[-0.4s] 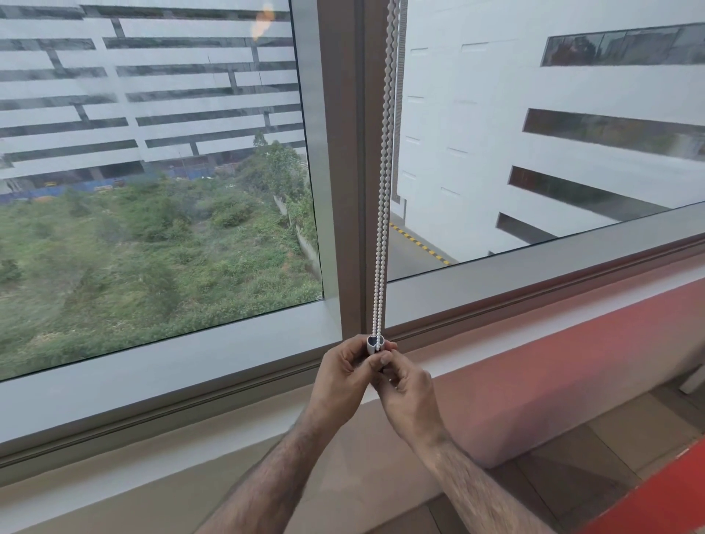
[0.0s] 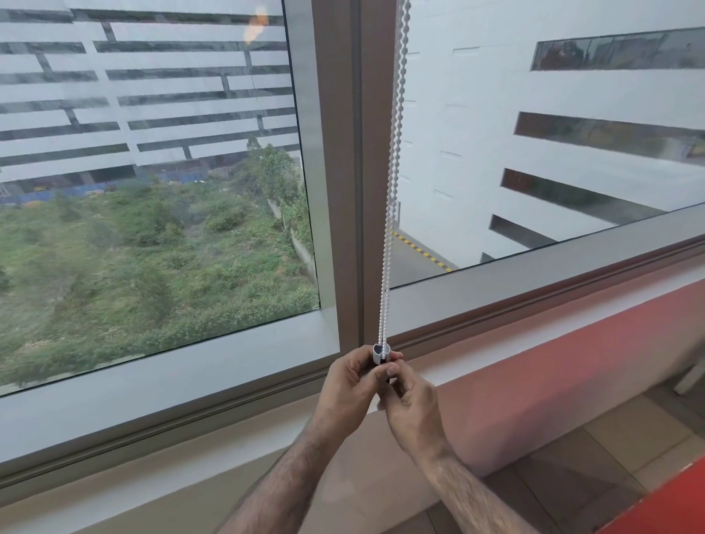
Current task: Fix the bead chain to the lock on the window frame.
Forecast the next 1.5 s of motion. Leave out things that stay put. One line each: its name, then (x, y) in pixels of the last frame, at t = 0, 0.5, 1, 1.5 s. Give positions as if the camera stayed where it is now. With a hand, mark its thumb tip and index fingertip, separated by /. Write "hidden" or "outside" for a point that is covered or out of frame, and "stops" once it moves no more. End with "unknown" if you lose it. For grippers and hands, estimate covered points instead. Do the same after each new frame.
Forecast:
white bead chain with end fitting: (392, 193) (398, 153) (417, 153) (426, 103)
left hand: (390, 367)/(394, 360) (384, 366)/(387, 364) (385, 378)/(389, 373) (366, 382)/(365, 370)
right hand: (376, 379)/(372, 364) (366, 379)/(360, 364) (371, 391)/(365, 366) (356, 394)/(354, 387)

